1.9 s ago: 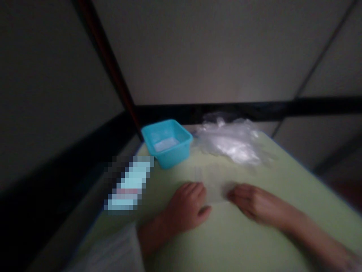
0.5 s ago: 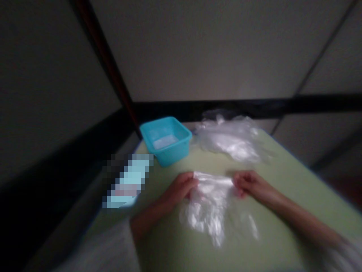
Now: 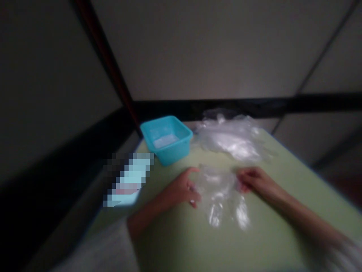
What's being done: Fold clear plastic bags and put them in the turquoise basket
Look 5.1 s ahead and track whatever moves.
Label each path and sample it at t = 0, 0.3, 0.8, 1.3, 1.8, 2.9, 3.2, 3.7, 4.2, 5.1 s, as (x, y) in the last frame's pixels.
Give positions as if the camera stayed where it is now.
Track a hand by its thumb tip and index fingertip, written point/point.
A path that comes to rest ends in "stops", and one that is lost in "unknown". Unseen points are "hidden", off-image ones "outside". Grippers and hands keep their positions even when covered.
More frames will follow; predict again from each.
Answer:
left hand: (201, 199)/(199, 173) (188, 170)/(181, 158) (188, 173)/(187, 165) (205, 183)/(206, 179) (206, 186)/(207, 179) (205, 179)/(203, 177) (206, 183)/(204, 180) (206, 185)/(206, 183) stops
right hand: (234, 176)/(240, 184) (240, 206)/(256, 216) (235, 213)/(222, 173) (231, 219)/(218, 178) unknown

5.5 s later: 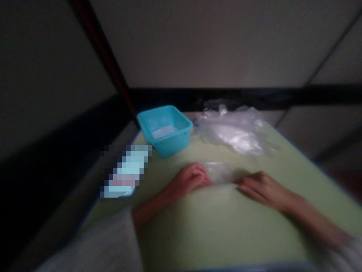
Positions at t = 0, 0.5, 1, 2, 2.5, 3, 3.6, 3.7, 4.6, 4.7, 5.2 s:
clear plastic glove-shaped bag: (217, 177) (212, 173) (214, 171) (213, 170) (213, 170) (215, 171) (212, 170) stops
left hand: (207, 179)/(206, 177) (193, 165)/(193, 164) (196, 175)/(192, 158) (195, 174)/(191, 156) (196, 171)/(191, 157) (197, 182)/(201, 165) (194, 175)/(200, 164) (206, 188)/(214, 173) (214, 216)/(223, 184) stops
right hand: (240, 190)/(238, 193) (230, 162)/(237, 175) (229, 162)/(235, 173) (230, 163)/(231, 166) (234, 162)/(237, 168) (240, 166)/(236, 170) (236, 184)/(231, 191) (239, 188)/(233, 195) (239, 190)/(237, 198) (240, 191)/(237, 199) (242, 191)/(228, 191)

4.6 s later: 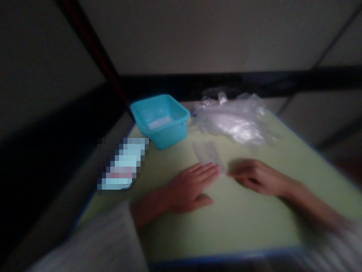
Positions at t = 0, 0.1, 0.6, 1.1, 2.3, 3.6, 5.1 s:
left hand: (213, 205)/(222, 174) (213, 205)/(221, 174) (214, 206)/(222, 176) (208, 205)/(216, 171) stops
right hand: (239, 180)/(236, 188) (239, 180)/(236, 188) (242, 181)/(227, 181) (238, 182)/(236, 190) (227, 193)/(214, 185) (225, 199)/(211, 188) (237, 188)/(226, 184)

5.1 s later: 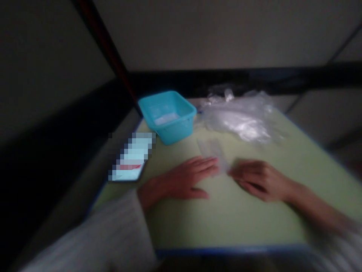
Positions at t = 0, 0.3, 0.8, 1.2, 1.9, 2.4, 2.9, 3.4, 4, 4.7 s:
clear plastic glove-shaped bag: (213, 156) (214, 156) (214, 157) (214, 156) (214, 155) (214, 156) (214, 156) (214, 156) (217, 162) (218, 162)
left hand: (210, 201)/(220, 170) (210, 201)/(223, 174) (207, 203)/(219, 177) (211, 203)/(220, 178) (214, 205)/(226, 173) (213, 206)/(226, 173) (213, 205)/(226, 174) (213, 205)/(226, 173) (216, 215)/(227, 178) (216, 231)/(230, 194)
right hand: (241, 185)/(230, 180) (241, 185)/(229, 180) (241, 184)/(230, 180) (241, 184)/(229, 181) (245, 180)/(236, 180) (245, 180)/(236, 179) (244, 181)/(233, 178) (244, 180)/(232, 176) (241, 200)/(230, 199) (219, 200)/(202, 172)

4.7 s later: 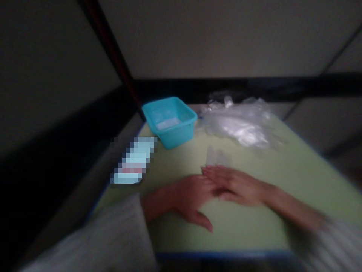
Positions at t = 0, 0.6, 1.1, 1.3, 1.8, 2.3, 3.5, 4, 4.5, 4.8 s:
left hand: (215, 236)/(230, 198) (215, 237)/(231, 190) (215, 236)/(231, 190) (214, 235)/(232, 190) (212, 236)/(230, 189) (213, 239)/(229, 189) (215, 238)/(231, 190) (216, 238)/(231, 190) (212, 233)/(226, 175) (204, 195)/(215, 187)
right hand: (218, 204)/(202, 176) (217, 174)/(205, 156) (215, 163)/(208, 147) (220, 152)/(213, 141) (240, 169)/(227, 162) (238, 173)/(227, 164) (237, 170)/(226, 164) (236, 167)/(225, 163) (237, 182)/(234, 183) (229, 190)/(234, 195)

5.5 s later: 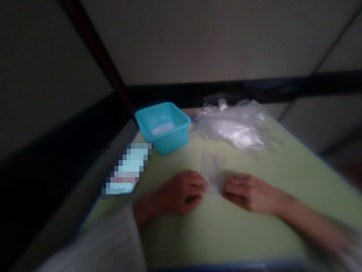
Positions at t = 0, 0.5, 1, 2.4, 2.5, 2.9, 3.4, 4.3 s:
clear plastic glove-shaped bag: (213, 173) (213, 173) (213, 173) (215, 174) (215, 175) (214, 175) (215, 169) (215, 165)
left hand: (201, 197)/(207, 199) (201, 197)/(206, 199) (203, 196)/(208, 197) (205, 196)/(208, 196) (205, 197)/(208, 197) (204, 195)/(209, 186) (202, 181)/(205, 177) (205, 172)/(197, 150)
right hand: (225, 196)/(229, 202) (224, 196)/(230, 201) (225, 194)/(226, 198) (225, 189)/(221, 188) (225, 189)/(221, 187) (227, 190)/(220, 186) (225, 174)/(231, 183) (227, 158)/(228, 149)

